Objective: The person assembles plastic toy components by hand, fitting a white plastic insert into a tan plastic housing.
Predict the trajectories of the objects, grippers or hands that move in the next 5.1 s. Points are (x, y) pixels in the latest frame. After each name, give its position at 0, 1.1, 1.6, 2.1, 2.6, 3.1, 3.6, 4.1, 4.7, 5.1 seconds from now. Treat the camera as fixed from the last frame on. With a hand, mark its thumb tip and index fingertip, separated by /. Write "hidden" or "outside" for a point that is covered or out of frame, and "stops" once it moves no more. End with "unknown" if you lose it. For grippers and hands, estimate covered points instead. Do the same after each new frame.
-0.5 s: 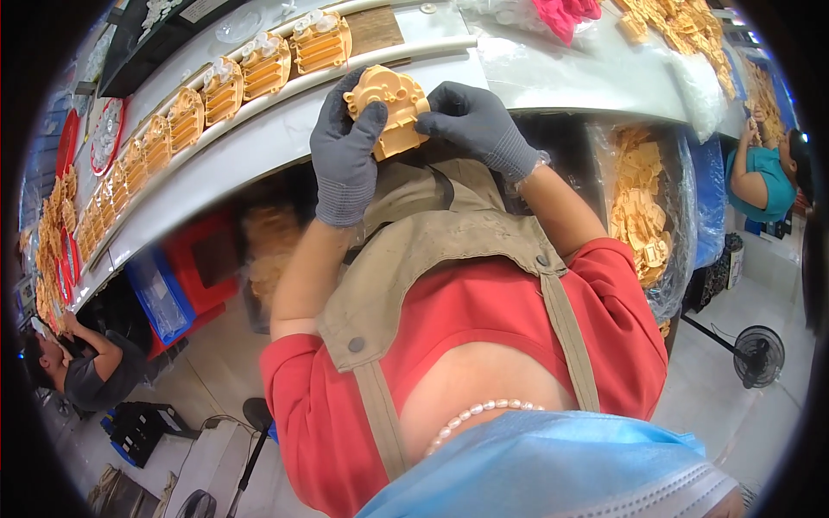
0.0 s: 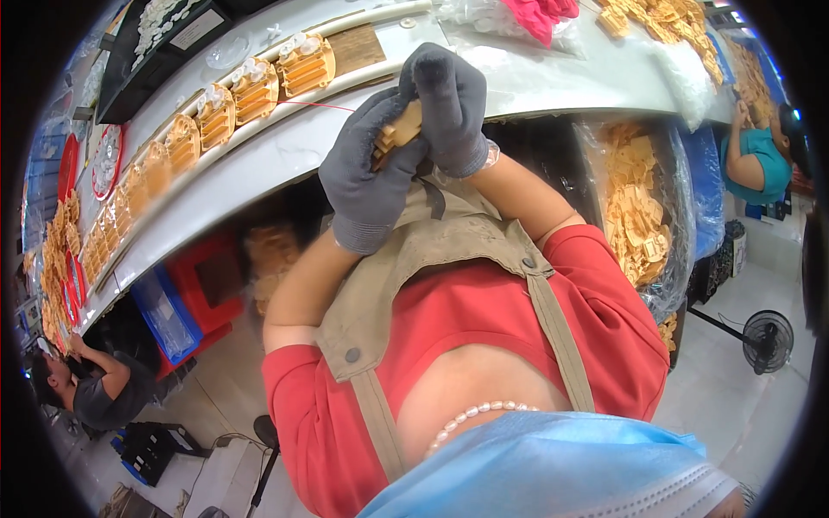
assembled tan plastic toy housing: (399, 129) (384, 145) (391, 155) (383, 134) (568, 52) hidden hidden hidden hidden hidden
tan housing half with white insert: (306, 65) (306, 65) (306, 65) (306, 65) (306, 65) (347, 46) (325, 44) (418, 53) (424, 89) (416, 96)
tan plastic housing cover: hidden hidden hidden hidden hidden hidden hidden (645, 115) (453, 91) (428, 97)
left hand: (423, 139)/(394, 99) (391, 160)/(372, 122) (394, 166)/(379, 134) (396, 148)/(358, 95) (370, 102)/(331, 62) (352, 61)/(337, 39) (336, 53)/(314, 33) (400, 56)/(413, 41) (375, 62)/(417, 56) (409, 77)/(413, 62)
right hand: (421, 57)/(403, 75) (403, 156)/(390, 114) (414, 164)/(399, 127) (404, 137)/(399, 98) (571, 69)/(586, 60) (637, 116)/(638, 113) (586, 133)/(600, 135) (652, 133)/(640, 124) (480, 115)/(476, 120) (461, 119)/(459, 120)

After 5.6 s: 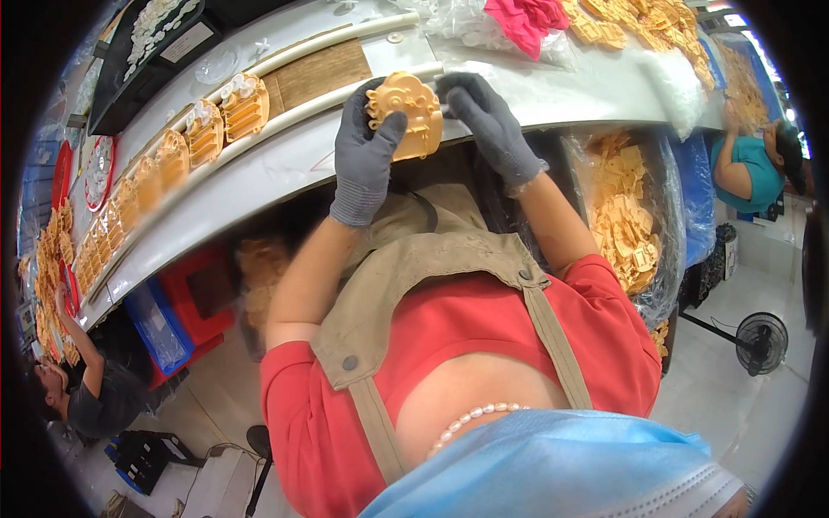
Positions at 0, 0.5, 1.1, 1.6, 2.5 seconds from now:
tan housing half with white insert: (400, 117) (418, 127) (379, 107) (533, 15) hidden
tan plastic housing cover: (407, 115) (422, 126) (379, 99) (533, 10) hidden
left hand: (408, 112)/(391, 85) (439, 145)/(420, 103) (380, 119)/(360, 78) (420, 117)/(398, 71) (195, 149)/(170, 144)
right hand: (443, 101)/(439, 96) (443, 67)/(430, 91) (416, 135)/(421, 89) (537, 43)/(536, 36) (627, 72)/(633, 70)

